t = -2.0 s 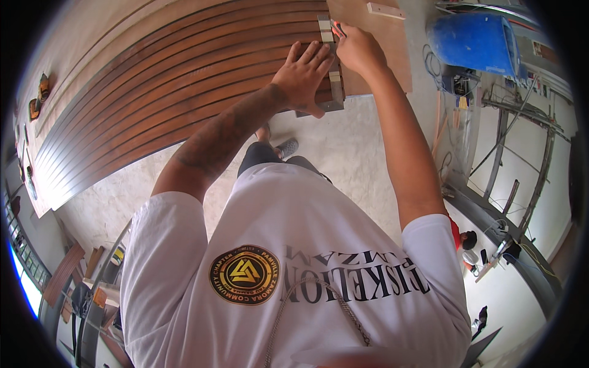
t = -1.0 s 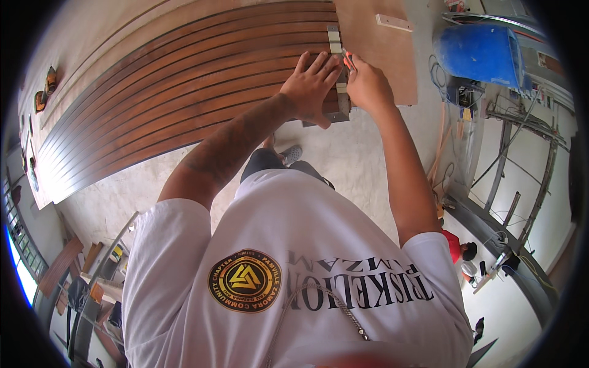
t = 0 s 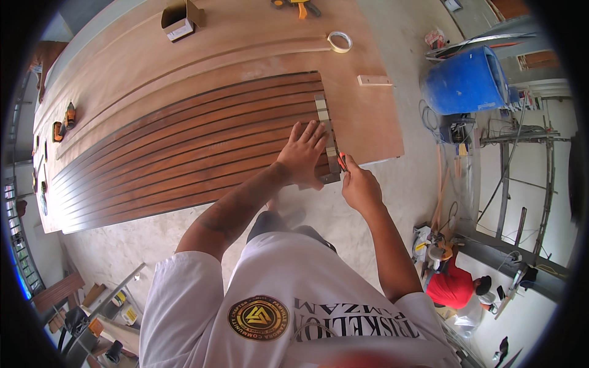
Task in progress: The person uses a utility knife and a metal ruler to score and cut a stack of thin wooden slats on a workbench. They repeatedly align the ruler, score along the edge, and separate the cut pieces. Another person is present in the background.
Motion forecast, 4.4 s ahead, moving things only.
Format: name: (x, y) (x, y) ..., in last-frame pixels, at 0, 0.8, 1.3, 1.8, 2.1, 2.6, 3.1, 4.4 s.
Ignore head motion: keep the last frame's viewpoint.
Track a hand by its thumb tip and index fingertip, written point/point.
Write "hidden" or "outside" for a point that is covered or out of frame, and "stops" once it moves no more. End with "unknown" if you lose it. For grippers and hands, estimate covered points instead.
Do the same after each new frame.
orange and black utility knife: (342, 163) (342, 178) (359, 139) (334, 114) (332, 110) (332, 119) (341, 160) (333, 107)
right hand: (348, 175)/(349, 155) (349, 193)/(349, 174) (360, 154)/(363, 134) (339, 123)/(340, 112) (337, 120)/(339, 113) (339, 131)/(339, 124) (348, 170)/(348, 162) (337, 116)/(339, 117)

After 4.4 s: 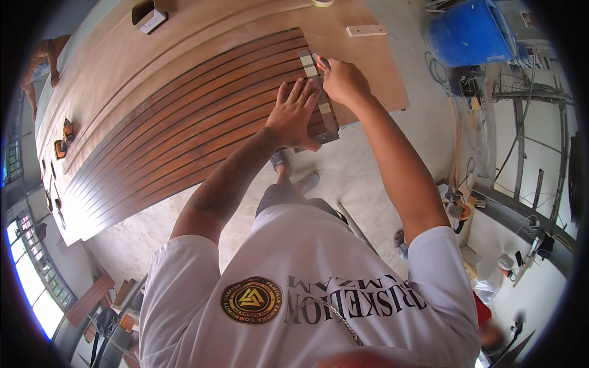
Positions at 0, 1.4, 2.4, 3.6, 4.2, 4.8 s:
orange and black utility knife: (322, 63) (348, 160) (359, 190) (340, 125) (349, 134) (348, 132)
metal try square ruler with tape: (320, 98) (321, 99) (308, 98) (296, 104) (258, 83) (263, 81)
left hand: (313, 145)/(316, 89) (312, 145)/(314, 88) (300, 147)/(298, 133) (289, 148)/(286, 132) (272, 127)/(259, 115) (275, 122)/(266, 110)
right hand: (327, 71)/(331, 72) (359, 163)/(358, 162) (358, 198)/(360, 191) (338, 135)/(340, 134) (348, 143)/(353, 147) (353, 142)/(357, 138)

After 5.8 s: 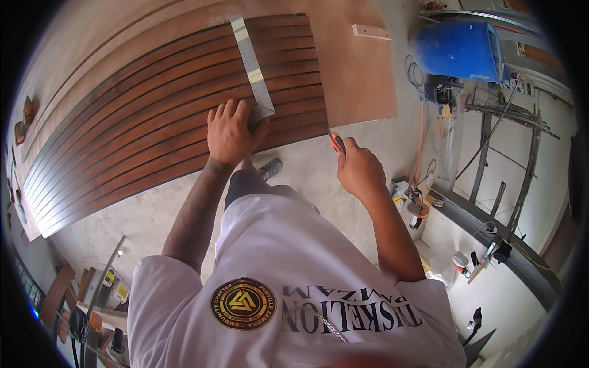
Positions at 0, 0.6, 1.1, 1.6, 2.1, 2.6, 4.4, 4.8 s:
orange and black utility knife: (338, 144) (338, 143) (339, 137) (337, 139) (336, 138) (336, 139) (358, 162) (333, 112)
left hand: (263, 120)/(250, 105) (263, 118)/(250, 103) (261, 115)/(249, 100) (261, 115)/(249, 100) (262, 115)/(250, 100) (261, 114)/(250, 97) (259, 116)/(245, 104) (254, 109)/(242, 94)
right hand: (340, 156)/(347, 152) (339, 154)/(349, 154) (342, 148)/(349, 147) (341, 151)/(348, 149) (339, 150)/(347, 148) (339, 150)/(346, 149) (355, 171)/(360, 166) (311, 121)/(318, 121)

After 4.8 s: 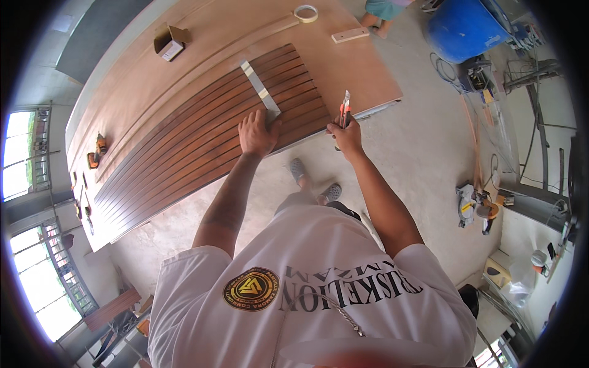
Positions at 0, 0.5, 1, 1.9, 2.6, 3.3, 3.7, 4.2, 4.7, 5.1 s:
orange and black utility knife: (345, 112) (356, 120) (396, 161) (364, 176) (368, 185) (368, 146) (366, 129) (365, 120) (323, 86) (323, 85)
metal try square ruler with tape: (261, 90) (262, 91) (243, 82) (303, 78) stops
left hand: (277, 122)/(266, 113) (276, 120)/(265, 112) (221, 95)/(218, 95) (281, 54)/(280, 49) (279, 56)/(276, 49) (297, 64)/(276, 46) (300, 71)/(276, 46) stops
right hand: (329, 125)/(335, 123) (349, 129)/(353, 128) (390, 166)/(391, 166) (363, 176)/(363, 184) (367, 184)/(366, 193) (368, 151)/(364, 146) (367, 136)/(363, 131) (362, 127)/(361, 120) (309, 96)/(323, 88) (309, 97)/(322, 87)

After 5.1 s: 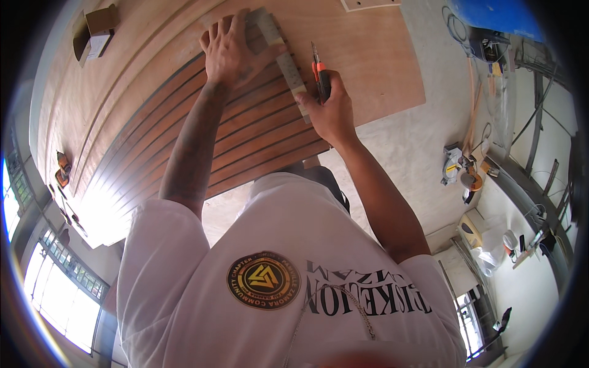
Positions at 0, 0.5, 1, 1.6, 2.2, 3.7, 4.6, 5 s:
orange and black utility knife: (320, 75) (320, 73) (319, 73) (346, 55) (338, 49) (300, 41) (314, 76) (328, 103)
left hand: (282, 50)/(246, 9) (282, 48)/(247, 7) (284, 51)/(257, 11) (291, 75)/(270, 30) (292, 75)/(269, 29) (296, 72)/(277, 29) stops
right hand: (299, 95)/(318, 77) (298, 94)/(318, 76) (301, 92)/(319, 74) (328, 67)/(339, 53) (341, 39)/(329, 50) (300, 52)/(310, 50) (319, 90)/(325, 81) (331, 109)/(336, 100)

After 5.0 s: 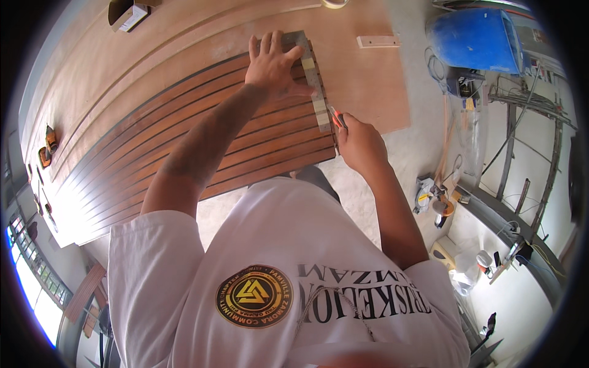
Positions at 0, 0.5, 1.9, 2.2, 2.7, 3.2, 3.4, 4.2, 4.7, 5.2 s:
orange and black utility knife: (338, 119) (315, 52) (327, 55) (315, 49) (316, 56) (319, 64) (319, 63) (323, 79) (326, 104) (317, 50)
right hand: (341, 123)/(344, 117) (319, 62)/(321, 52) (330, 70)/(333, 61) (321, 61)/(321, 53) (324, 71)/(323, 60) (324, 73)/(326, 68) (324, 76)/(327, 70) (324, 94)/(331, 85) (332, 120)/(335, 108) (322, 64)/(325, 57)

